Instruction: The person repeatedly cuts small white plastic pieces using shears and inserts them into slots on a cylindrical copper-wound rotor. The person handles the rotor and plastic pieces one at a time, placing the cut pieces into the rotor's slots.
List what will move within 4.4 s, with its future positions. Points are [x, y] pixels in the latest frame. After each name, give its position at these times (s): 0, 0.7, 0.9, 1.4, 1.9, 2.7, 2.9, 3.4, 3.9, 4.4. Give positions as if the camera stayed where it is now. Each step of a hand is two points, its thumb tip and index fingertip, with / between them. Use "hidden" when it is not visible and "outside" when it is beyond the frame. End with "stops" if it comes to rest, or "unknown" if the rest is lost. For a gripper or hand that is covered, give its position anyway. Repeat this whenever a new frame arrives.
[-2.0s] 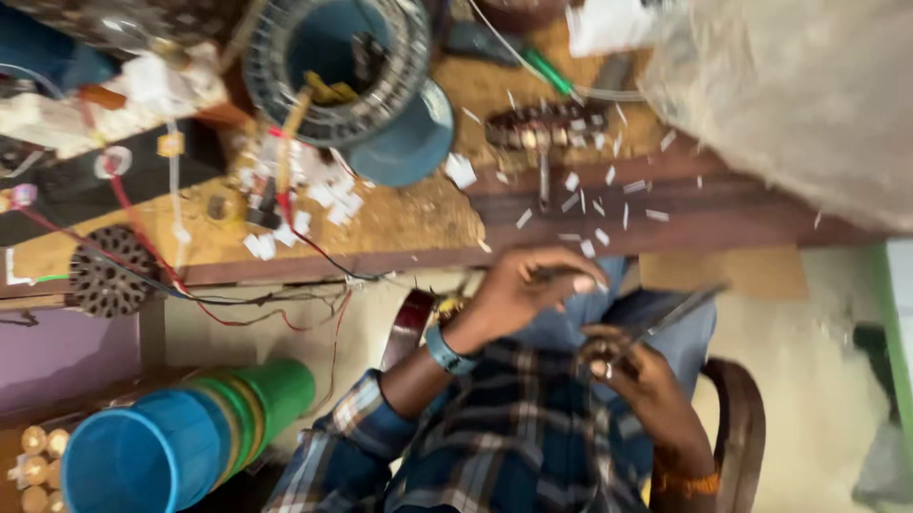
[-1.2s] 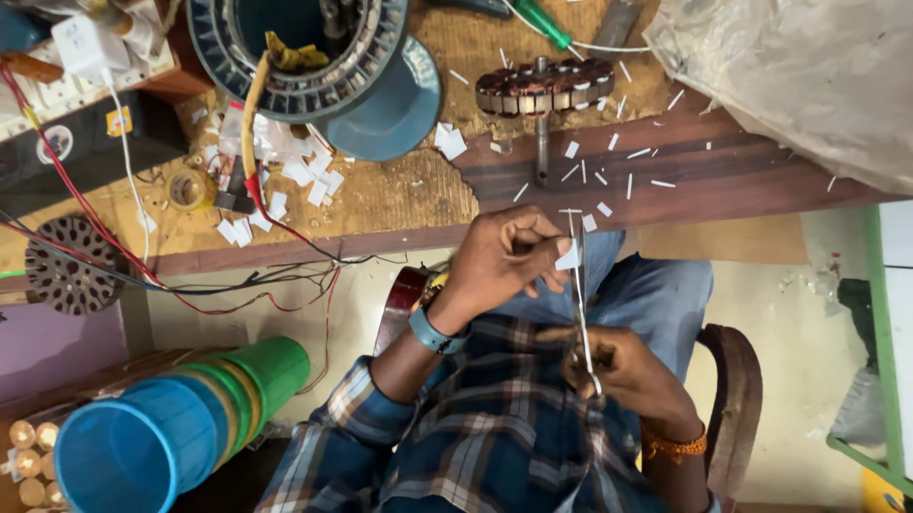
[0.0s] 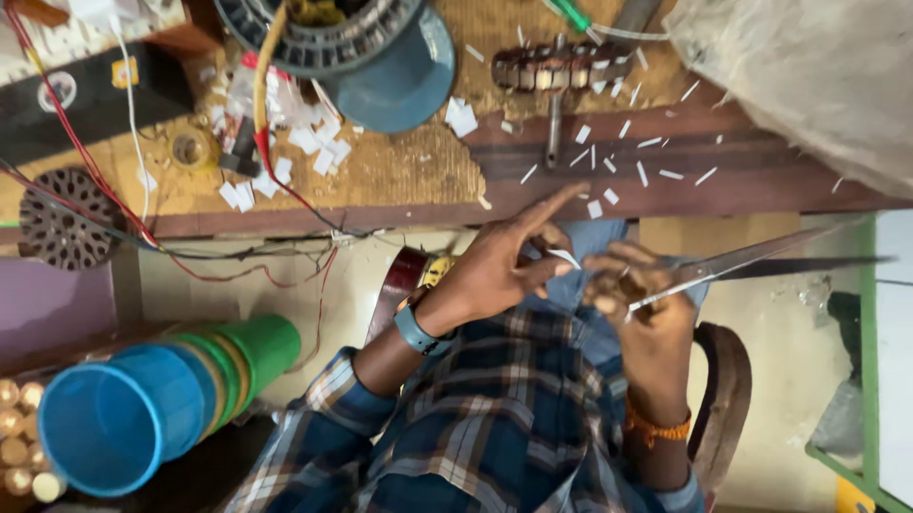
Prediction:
metal scissors: [706, 271] [659, 266] [683, 263] [595, 267] [566, 266] [593, 243] [610, 238] [563, 280] [558, 283] [576, 269]
small white plastic piece: [565, 258] [589, 279] [599, 271] [567, 227] [550, 214] [539, 180] [553, 198] [554, 211] [543, 213] [537, 205]
left hand: [566, 271]/[577, 187] [580, 278]/[591, 268] [583, 274]/[603, 251] [565, 217]/[566, 212] [547, 202]/[547, 206] [528, 178]/[533, 173] [543, 198]/[545, 193] [543, 208]/[548, 203] [534, 207]/[537, 208] [531, 197]/[538, 196]
right hand: [602, 298]/[609, 258] [580, 281]/[591, 274] [594, 269]/[612, 254] [560, 344]/[549, 289] [547, 358]/[536, 319] [561, 319]/[548, 305] [564, 316]/[554, 290] [549, 356]/[533, 320] [554, 357]/[538, 327] [553, 343]/[546, 321]

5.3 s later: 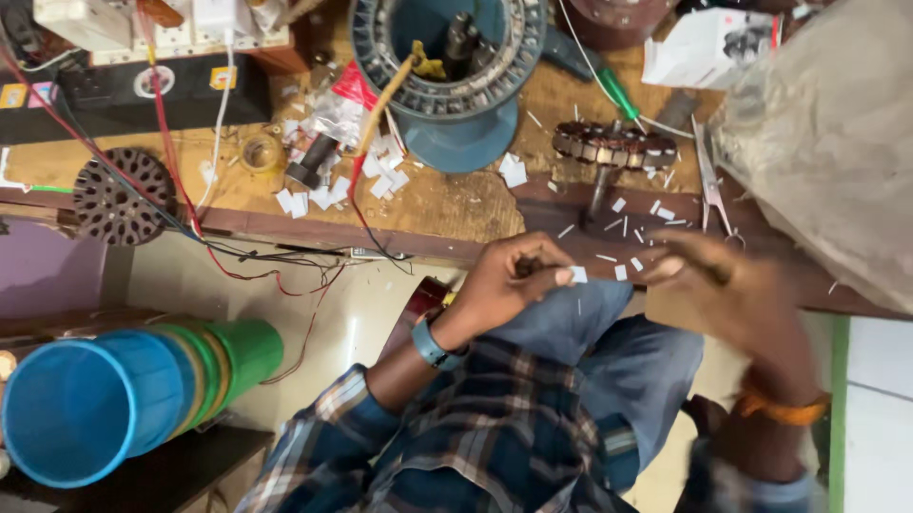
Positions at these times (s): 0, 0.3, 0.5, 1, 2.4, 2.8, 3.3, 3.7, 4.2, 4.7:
copper-wound rotor with shaft: [613, 148] [613, 148] [613, 148] [613, 148] [613, 148] [613, 148] [613, 148] [613, 148] [613, 148] [612, 172]
small white plastic piece: [578, 275] [593, 272] [605, 287] [611, 277] [614, 303] [626, 293] [620, 290] [609, 324] [635, 291] [700, 263]
left hand: [569, 274]/[570, 270] [583, 274]/[584, 267] [597, 286]/[599, 281] [594, 279]/[597, 275] [604, 302]/[608, 298] [602, 290]/[607, 286] [600, 293]/[610, 274] [594, 338]/[606, 318] [620, 282]/[645, 235] [614, 194]/[643, 96]
right hand: [670, 278]/[662, 250] [603, 276]/[605, 262] [616, 292]/[623, 286] [626, 282]/[624, 269] [616, 307]/[638, 307] [635, 295]/[639, 285] [621, 295]/[636, 282] [621, 321]/[620, 325] [640, 304]/[635, 286] [709, 265]/[715, 266]

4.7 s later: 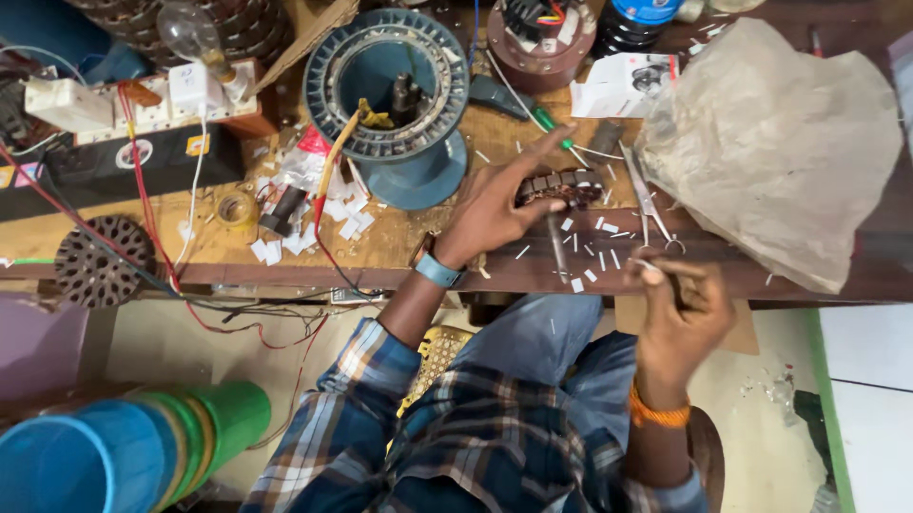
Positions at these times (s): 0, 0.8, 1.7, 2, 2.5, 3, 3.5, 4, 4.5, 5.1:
copper-wound rotor with shaft: [551, 191] [547, 210] [565, 211] [564, 211] [561, 207] [574, 214] [581, 213] [581, 208] [565, 229] [555, 249]
small white plastic piece: [641, 264] [570, 238] [587, 216] [587, 213] [588, 206] [594, 218] [598, 212] [590, 206] [576, 232] [562, 253]
left hand: [557, 210]/[563, 123] [557, 227]/[573, 178] [578, 227]/[595, 186] [575, 229]/[592, 188] [575, 210]/[572, 193] [587, 222]/[597, 187] [585, 220]/[597, 184] [590, 216]/[604, 172] [569, 249]/[578, 202] [564, 260]/[542, 226]
right hand: [649, 264]/[654, 264] [571, 233]/[585, 232] [613, 221]/[607, 212] [609, 218]/[604, 207] [611, 210]/[607, 200] [618, 224]/[613, 217] [627, 231]/[610, 216] [610, 216]/[597, 206] [579, 240]/[596, 200] [570, 258]/[578, 224]

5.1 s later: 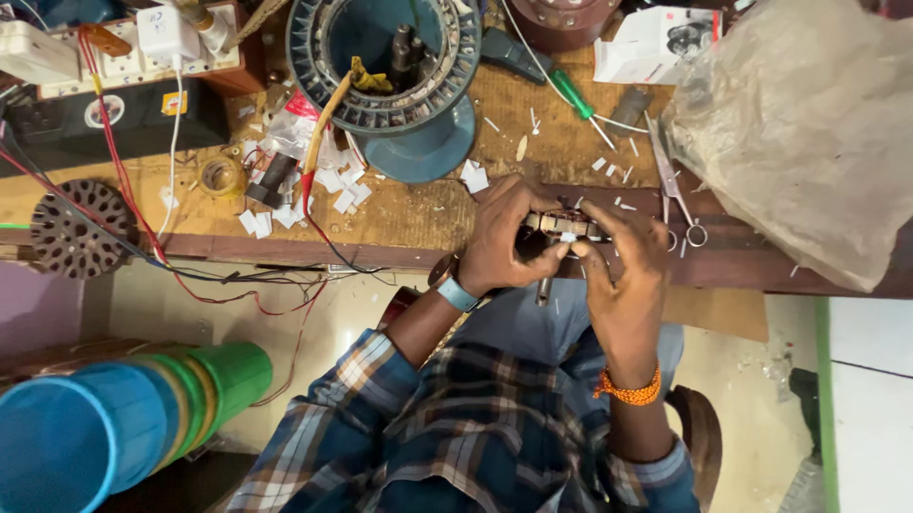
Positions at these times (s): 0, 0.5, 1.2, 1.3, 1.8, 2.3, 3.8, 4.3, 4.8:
metal scissors: [668, 180] [668, 180] [668, 180] [668, 180] [668, 180] [668, 180] [668, 184] [673, 239] [657, 267]
copper-wound rotor with shaft: [561, 231] [565, 234] [571, 137] [575, 138] [562, 134] stops
small white plastic piece: hidden hidden hidden hidden [478, 178] [514, 202] [547, 271] [564, 275] [569, 268]
left hand: [570, 244]/[548, 206] [572, 246]/[554, 214] [568, 154]/[592, 108] [573, 156]/[598, 100] [475, 187]/[476, 167] [502, 204]/[506, 195] [555, 277]/[559, 272] [556, 273]/[565, 258] [562, 260]/[570, 250]
right hand: [576, 242]/[587, 207] [579, 242]/[590, 213] [723, 290]/[707, 275] [720, 298]/[704, 286] [704, 291]/[689, 280] [630, 282]/[614, 271] [678, 238]/[704, 238] [678, 302]/[731, 259] [652, 325]/[669, 293]

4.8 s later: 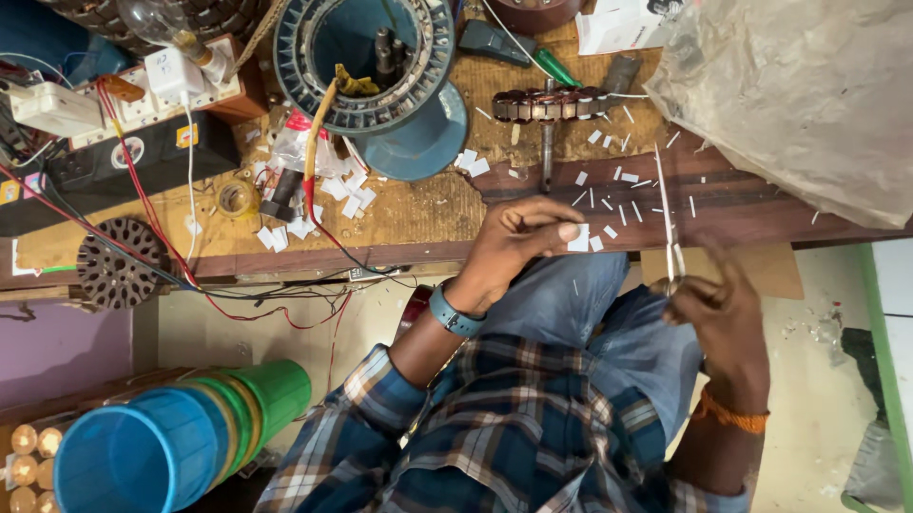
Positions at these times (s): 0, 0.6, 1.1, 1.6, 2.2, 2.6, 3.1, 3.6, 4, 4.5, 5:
metal scissors: [669, 228] [587, 286] [584, 276] [730, 258] [693, 267] [686, 270] [653, 254] [574, 287] [576, 287] [571, 287] [643, 262]
small white plastic piece: [578, 238] [579, 236] [573, 229] [557, 223] [585, 282] [594, 281] [584, 258] [561, 238] [563, 240] [557, 240] [568, 233]
left hand: [569, 231]/[576, 221] [577, 225]/[575, 223] [571, 216]/[571, 213] [563, 232]/[580, 208] [587, 293]/[592, 285] [572, 295]/[588, 280] [577, 251]/[588, 241] [556, 227]/[558, 225] [560, 228]/[560, 226] [554, 228]/[554, 228] [550, 232]/[556, 227]
right hand: [673, 288]/[687, 255] [560, 368]/[547, 327] [567, 358]/[553, 328] [636, 297]/[625, 266] [595, 295]/[605, 278] [591, 280]/[607, 274] [589, 315]/[587, 286] [554, 362]/[538, 321] [559, 364]/[541, 323] [566, 363]/[548, 335] [601, 338]/[587, 308]

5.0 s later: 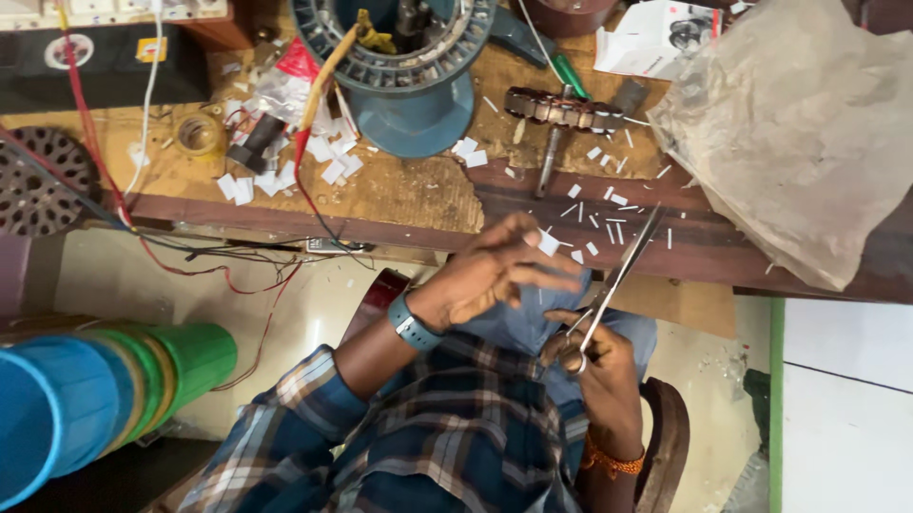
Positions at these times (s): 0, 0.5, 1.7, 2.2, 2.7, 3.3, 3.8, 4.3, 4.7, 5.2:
metal scissors: [613, 285] [561, 296] [550, 313] [624, 300] [653, 205] stops
small white plastic piece: [548, 244] [555, 267] [554, 260] [550, 238] [546, 270] [539, 263] [551, 245] [554, 235] [573, 247] [551, 258]
left hand: [531, 239]/[537, 236] [544, 258]/[550, 255] [549, 251]/[548, 255] [540, 241]/[553, 215] [536, 270]/[538, 263] [532, 262]/[536, 258] [547, 243]/[550, 247] [537, 245]/[547, 230] [561, 256]/[565, 237] [549, 254]/[551, 251]
right hand: [558, 352]/[548, 320] [524, 376]/[518, 340] [522, 382]/[514, 347] [588, 358]/[592, 326] [679, 252]/[677, 226] [545, 263]/[552, 256] [566, 253]/[568, 240] [559, 233]/[556, 229] [581, 242]/[591, 232] [556, 258]/[572, 258]

